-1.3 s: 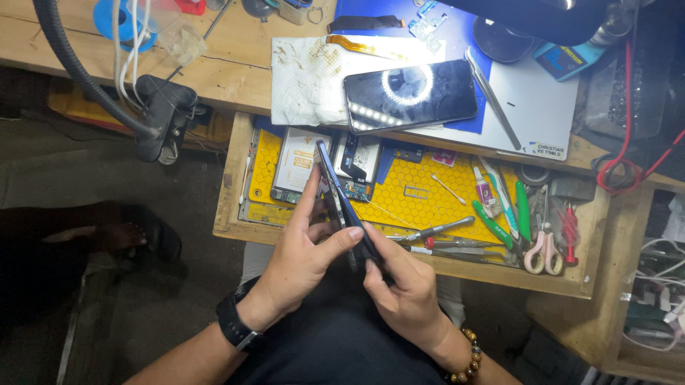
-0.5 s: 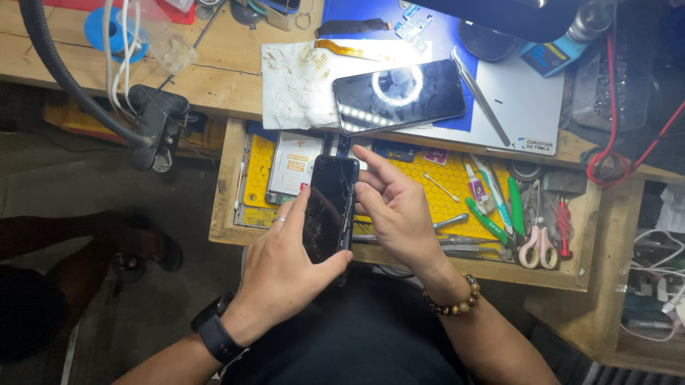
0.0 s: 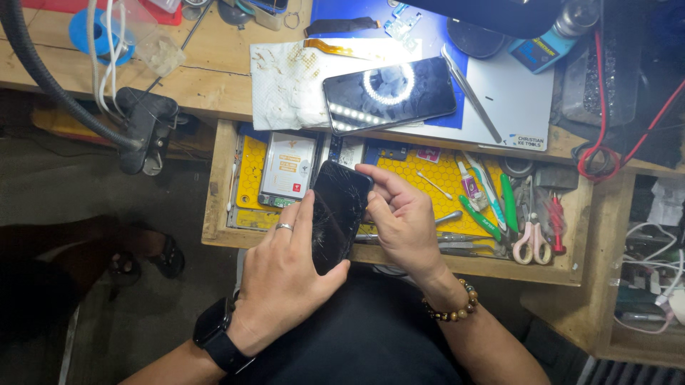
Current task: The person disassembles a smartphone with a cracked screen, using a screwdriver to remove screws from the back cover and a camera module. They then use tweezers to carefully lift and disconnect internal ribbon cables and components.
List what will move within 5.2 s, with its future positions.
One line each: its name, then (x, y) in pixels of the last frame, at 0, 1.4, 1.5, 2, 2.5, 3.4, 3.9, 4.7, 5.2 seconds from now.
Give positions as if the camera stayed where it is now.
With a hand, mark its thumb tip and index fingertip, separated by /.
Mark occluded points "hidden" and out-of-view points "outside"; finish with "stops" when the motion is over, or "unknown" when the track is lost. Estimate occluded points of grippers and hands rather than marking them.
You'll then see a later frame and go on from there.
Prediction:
smartphone with cracked screen: (337, 216) (346, 216) (342, 208) (347, 211) (358, 208) (355, 201) (356, 208) (360, 213) (359, 214)
left hand: (344, 266)/(305, 193) (351, 265)/(314, 192) (353, 254)/(306, 185) (373, 266)/(308, 185) (325, 237)/(326, 192) (349, 242)/(325, 182) (339, 231)/(303, 165) (326, 208)/(321, 168) (317, 200)/(318, 170)
right hand: (368, 193)/(357, 169) (394, 210)/(382, 183) (385, 227)/(389, 205) (365, 251)/(370, 242) (392, 225)/(389, 224) (361, 258)/(378, 209) (367, 261)/(382, 205) (374, 262)/(386, 205) (374, 262)/(386, 204)

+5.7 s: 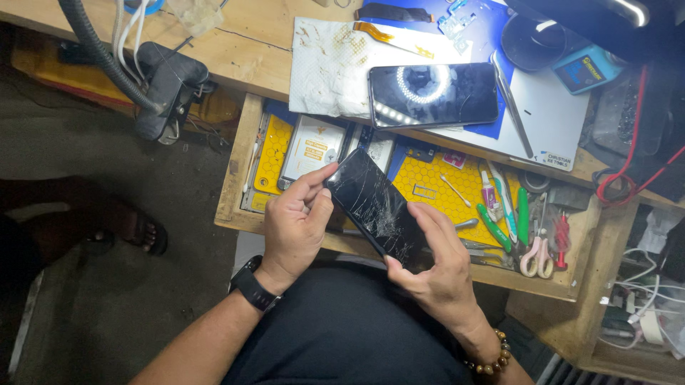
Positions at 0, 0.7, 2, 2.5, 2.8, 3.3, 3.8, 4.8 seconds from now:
smartphone with cracked screen: (382, 212) (385, 210) (396, 229) (397, 249) (398, 245) (407, 231) (433, 216) (438, 201)
left hand: (328, 191)/(334, 163) (328, 189)/(338, 169) (345, 199)/(362, 186) (345, 218)/(354, 221) (346, 215)/(360, 216) (356, 193)/(372, 194) (364, 182)/(382, 178) (359, 192)/(365, 182)
right hand: (390, 260)/(412, 206) (387, 252)/(410, 203) (421, 265)/(425, 211) (432, 275)/(424, 227) (438, 272)/(424, 223) (434, 272)/(430, 222) (465, 242)/(452, 210) (490, 197)/(447, 205)

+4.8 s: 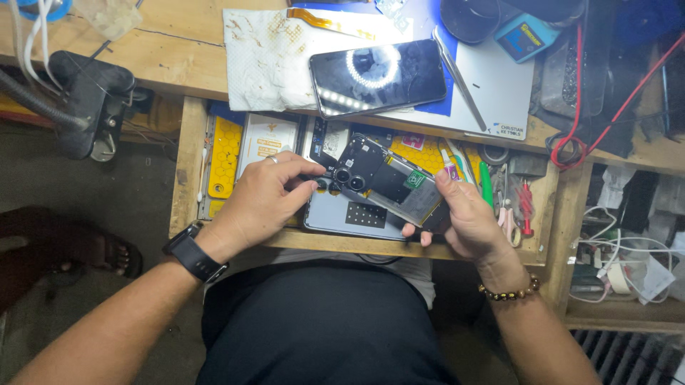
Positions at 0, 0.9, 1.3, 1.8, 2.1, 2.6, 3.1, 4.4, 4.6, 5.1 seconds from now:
smartphone with cracked screen: (394, 184) (389, 183) (364, 191) (347, 208) (345, 205) (345, 210) (351, 210) stops
blue-gray phone back cover: (359, 213) (359, 213) (332, 229) (309, 223) (304, 216) (302, 222) (318, 212) (311, 203) stops
precision screwdriver with red cap: (435, 221) (435, 221) (435, 221) (435, 221) (435, 221) (435, 221) (435, 221) (436, 173) (406, 169) (386, 170)
left hand: (313, 186)/(319, 175) (314, 187)/(317, 172) (291, 171)/(297, 162) (301, 153)/(302, 141) (307, 153)/(304, 136) (318, 212)/(292, 169) (339, 216)/(335, 172) (350, 239)/(350, 191) stops
right hand: (443, 172)/(406, 187) (421, 177)/(418, 175) (399, 190)/(395, 187) (380, 246)/(372, 220) (373, 255)/(374, 222) (371, 262)/(375, 227) (373, 266)/(379, 232) (431, 180)/(446, 152) (394, 179)/(411, 153) (376, 181)/(383, 161)

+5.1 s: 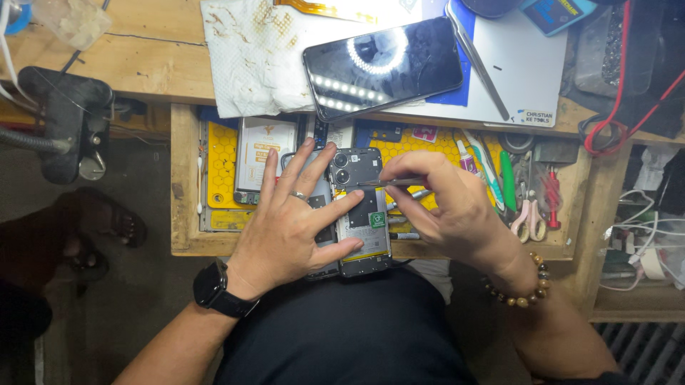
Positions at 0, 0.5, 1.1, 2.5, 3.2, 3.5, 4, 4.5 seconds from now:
precision screwdriver with red cap: (398, 182) (372, 184) hidden (397, 179) (409, 177) (409, 177) (410, 175) (412, 172)
left hand: (359, 248)/(360, 198) (356, 248)/(357, 198) (355, 246)/(355, 198) (350, 205)/(339, 195) (305, 221)/(303, 209) (310, 234)/(304, 216) (342, 274)/(337, 219) (346, 289)/(339, 218)
right hand: (387, 190)/(394, 170) (374, 205)/(365, 173) (369, 189)/(354, 168) (383, 191)/(383, 160) (397, 186)/(405, 155) (395, 187)/(403, 156) (390, 180)/(404, 168) (393, 182)/(406, 156)

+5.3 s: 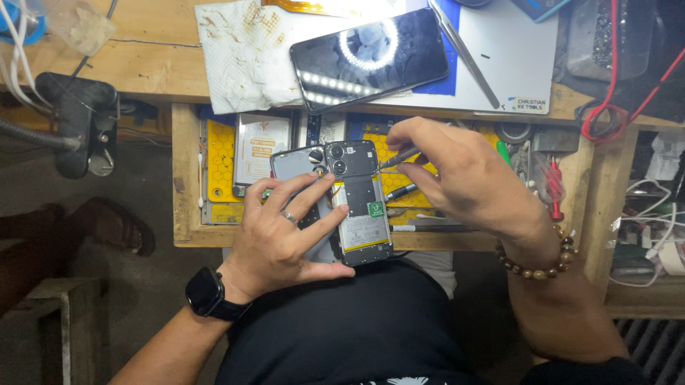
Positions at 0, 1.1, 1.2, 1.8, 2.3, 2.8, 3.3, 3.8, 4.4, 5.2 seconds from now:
blue-gray phone back cover: (309, 211) (306, 210) (308, 206) (318, 249) (321, 249) (322, 248) (323, 242) (326, 244) stops
precision screwdriver with red cap: (402, 156) (411, 158) (412, 159) (420, 157) (426, 157) (435, 163) (433, 168) (431, 167) (431, 167) (449, 158)
left hand: (352, 273)/(340, 208) (354, 271)/(340, 205) (354, 247)/(338, 196) (368, 185)/(366, 170) (379, 168)/(367, 169) (380, 168)/(373, 173) (379, 174)/(371, 169) (372, 177)/(371, 174) (377, 176)/(369, 174) (371, 190)/(373, 174)
right hand: (400, 168)/(395, 139) (396, 169)/(402, 136) (398, 169)/(405, 138) (404, 165)/(415, 133) (409, 165)/(422, 134) (419, 171)/(434, 143) (419, 175)/(431, 151) (418, 175)/(434, 152) (417, 173)/(434, 152) (438, 160)/(439, 144)

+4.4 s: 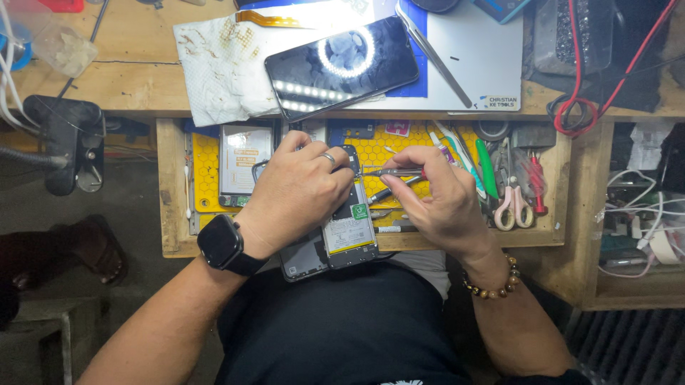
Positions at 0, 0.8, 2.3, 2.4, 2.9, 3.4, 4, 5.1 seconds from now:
blue-gray phone back cover: (303, 253) (300, 258) (298, 241) (296, 232) (286, 232) (289, 220) (285, 221) (283, 220)
precision screwdriver with red cap: (398, 172) (412, 162) (385, 157) (373, 174) (362, 190) (394, 142) (382, 138) (375, 138)
left hand: (348, 185)/(341, 183) (343, 199)/(344, 183) (322, 185)/(340, 142) (322, 176)/(344, 139) (305, 165)/(332, 145) (343, 241)/(331, 187) stops
right hand: (386, 179)/(399, 158) (402, 165)/(401, 150) (368, 174)/(371, 169) (358, 191)/(360, 188) (350, 195)/(341, 197) (380, 144)/(391, 118) (371, 141)/(377, 121) (360, 140)/(368, 130)

